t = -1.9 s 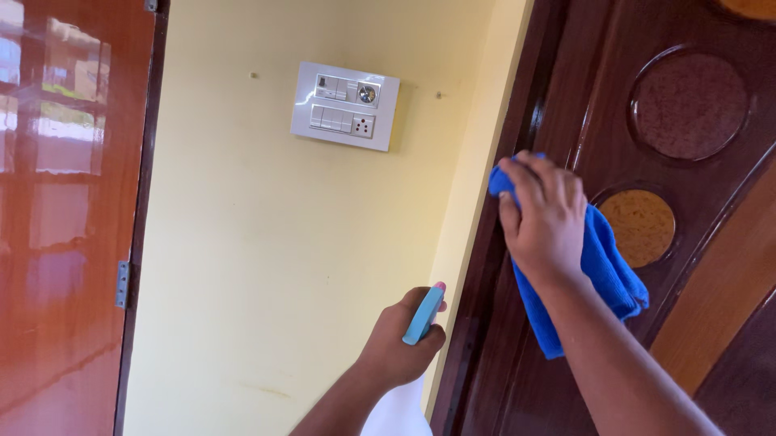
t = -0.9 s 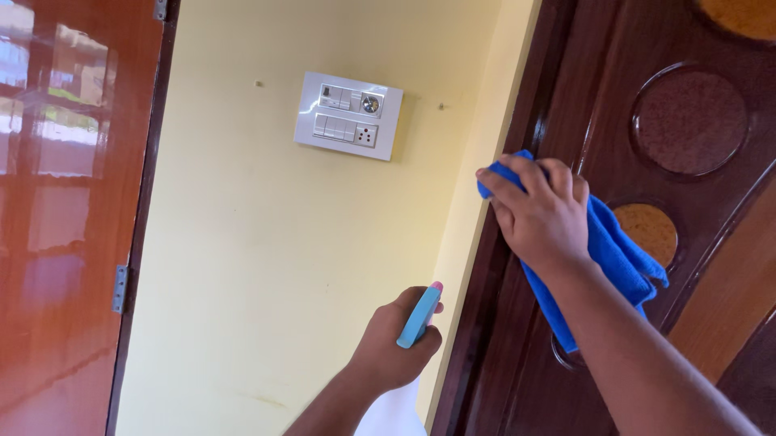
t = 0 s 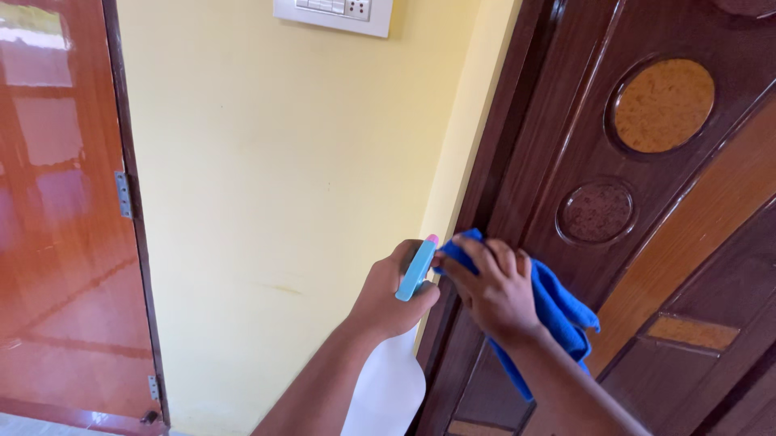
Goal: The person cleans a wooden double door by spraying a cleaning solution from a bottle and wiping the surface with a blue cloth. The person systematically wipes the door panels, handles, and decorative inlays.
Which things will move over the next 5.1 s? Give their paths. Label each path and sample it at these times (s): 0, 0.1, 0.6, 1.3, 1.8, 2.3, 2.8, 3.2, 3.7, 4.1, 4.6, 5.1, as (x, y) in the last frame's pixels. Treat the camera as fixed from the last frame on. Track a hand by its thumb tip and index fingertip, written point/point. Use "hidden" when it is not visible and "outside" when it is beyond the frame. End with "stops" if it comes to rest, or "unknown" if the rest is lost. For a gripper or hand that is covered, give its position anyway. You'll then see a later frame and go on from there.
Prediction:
white spray bottle with teal and pink trigger: (395, 339) (400, 350) (394, 355) (399, 374) (411, 367) (386, 380) (386, 397) (387, 410) (388, 420) (389, 424) (391, 435) (387, 427)
blue cloth: (536, 305) (550, 272) (575, 263) (566, 280) (549, 274) (519, 339) (573, 287) (519, 368) (522, 303) (498, 374) (504, 366) (488, 371)
left hand: (432, 287)/(431, 245) (434, 291)/(435, 253) (424, 304)/(426, 269) (427, 323)/(429, 286) (438, 322)/(439, 283) (415, 330)/(413, 295) (412, 344)/(410, 310) (415, 357)/(412, 326) (410, 372)/(407, 334) (412, 377)/(408, 341) (414, 388)/(411, 350) (409, 383)/(407, 347)
right hand: (458, 277)/(441, 257) (483, 234)/(465, 212) (487, 233)/(487, 216) (485, 247)/(477, 235) (477, 235)/(473, 212) (446, 322)/(429, 302) (482, 254)/(471, 239) (445, 361)/(435, 340) (475, 260)/(470, 242) (439, 358)/(426, 338) (452, 330)/(445, 317) (428, 351)/(420, 328)

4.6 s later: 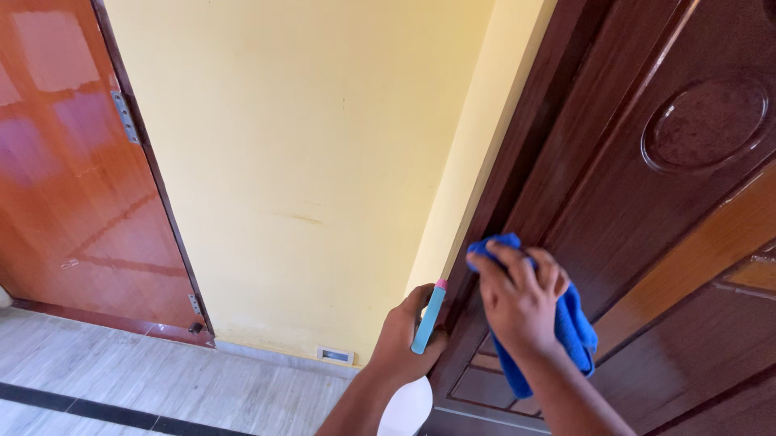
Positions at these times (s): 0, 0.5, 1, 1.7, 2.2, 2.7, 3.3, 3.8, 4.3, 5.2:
white spray bottle with teal and pink trigger: (412, 375) (407, 368) (400, 374) (391, 381) (393, 396) (382, 403) (364, 413) (395, 418) (407, 432) outside
blue cloth: (543, 312) (524, 317) (535, 299) (498, 364) (505, 341) (481, 396) (490, 417) (507, 356) (488, 395) outside
left hand: (438, 331)/(436, 290) (432, 325)/(431, 287) (422, 333)/(424, 293) (414, 343)/(412, 306) (415, 361)/(416, 321) (400, 373)/(397, 337) (385, 392)/(386, 356) (418, 397)/(419, 353) (426, 418)/(425, 377) outside/(482, 403)
right hand: (484, 271)/(476, 256) (454, 292)/(447, 267) (476, 255)/(474, 231) (434, 351)/(418, 332) (456, 313)/(443, 304) (429, 384)/(412, 371) (438, 419)/(420, 406) (517, 332)/(509, 318) (453, 386)/(442, 377) (563, 433)/(583, 434)

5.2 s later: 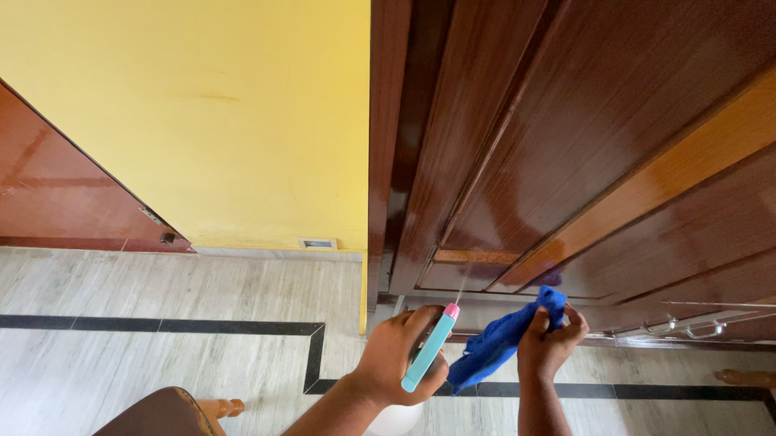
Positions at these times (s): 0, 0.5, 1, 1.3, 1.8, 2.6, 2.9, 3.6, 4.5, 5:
white spray bottle with teal and pink trigger: (410, 383) (392, 377) (347, 377) (345, 363) (341, 370) (399, 349) (440, 367) outside outside (484, 416)
blue cloth: (507, 334) (478, 281) (440, 286) (489, 304) (461, 300) (547, 310) (586, 314) (511, 284) (615, 270) (536, 264)
left hand: (435, 356)/(443, 316) (421, 346)/(428, 311) (385, 337)/(391, 279) (376, 332)/(373, 271) (370, 343)/(367, 283) (421, 334)/(420, 284) (457, 346)/(454, 292) (512, 404)/(498, 328) (524, 393)/(511, 320) (511, 360)/(497, 290)
right hand: (546, 310)/(568, 308) (508, 277)/(547, 273) (417, 290)/(411, 271) (500, 293)/(501, 274) (481, 284)/(511, 272) (566, 301)/(589, 286) (615, 303)/(663, 295) (486, 284)/(466, 264) (639, 252)/(716, 230) (482, 258)/(458, 239)

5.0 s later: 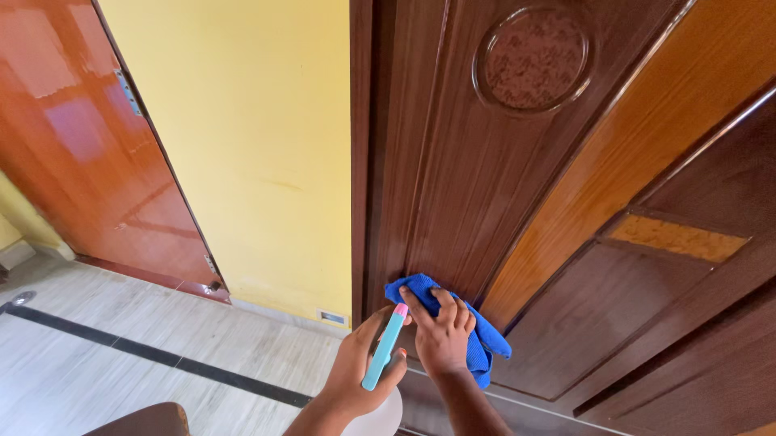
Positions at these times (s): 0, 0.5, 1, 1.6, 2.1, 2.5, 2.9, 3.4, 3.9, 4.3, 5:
white spray bottle with teal and pink trigger: (376, 383) (405, 369) (392, 333) (393, 297) (407, 294) (394, 284) (398, 267) (417, 216) (404, 204) (359, 226) (336, 296)
blue cloth: (458, 321) (561, 312) (581, 283) (538, 262) (693, 288) (614, 240) (530, 216) outside (542, 22) (515, 186) (517, 218)
left hand: (402, 353)/(400, 305) (428, 343)/(428, 301) (421, 323)/(418, 266) (420, 280)/(427, 231) (439, 276)/(446, 231) (421, 272)/(423, 217) (428, 252)/(431, 193) (431, 216)/(435, 184) (418, 211)/(409, 177) (385, 217)/(383, 158) (364, 262)/(366, 224)
right hand: (423, 311)/(405, 291) (589, 299)/(610, 263) (598, 253)/(668, 236) (513, 236)/(507, 205) (739, 256)/outside (666, 193)/(750, 166) (480, 180)/(477, 139) outside outside (463, 173)/(442, 142) (505, 221)/(513, 201)

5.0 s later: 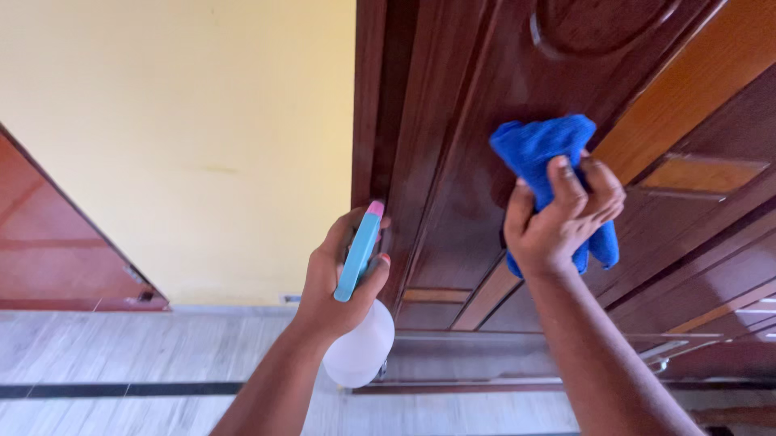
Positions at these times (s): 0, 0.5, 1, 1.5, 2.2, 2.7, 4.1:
white spray bottle with teal and pink trigger: (358, 309) (301, 340) (338, 348) (351, 342) (360, 308) (366, 291) (498, 177)
blue cloth: (553, 179) (427, 336) (519, 375) (537, 329) (560, 233) (555, 203) outside
left hand: (382, 261)/(371, 213) (321, 308)/(311, 264) (352, 328)/(346, 287) (373, 317)/(371, 271) (383, 274)/(380, 226) (388, 252)/(390, 208) (519, 175)/(511, 160)
right hand: (531, 183)/(554, 161) (400, 343)/(377, 333) (527, 358)/(532, 340) (566, 321)/(575, 312) (579, 208)/(643, 195) (561, 190)/(581, 163) outside

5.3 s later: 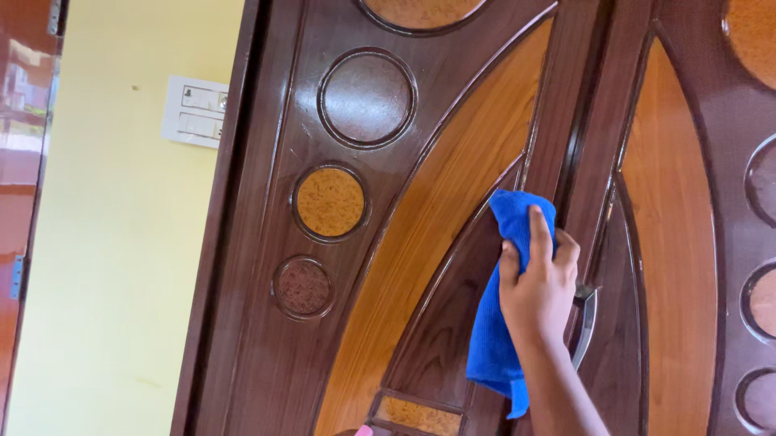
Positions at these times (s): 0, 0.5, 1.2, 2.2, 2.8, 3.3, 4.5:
white spray bottle with teal and pink trigger: hidden hidden (307, 98) (223, 9) (252, 1) (236, 2) (247, 45)
blue cloth: (509, 297) (521, 258) (556, 73) outside outside outside outside
right hand: (508, 245)/(537, 211) (510, 268)/(536, 243) (531, 51)/(555, 22) outside outside outside outside

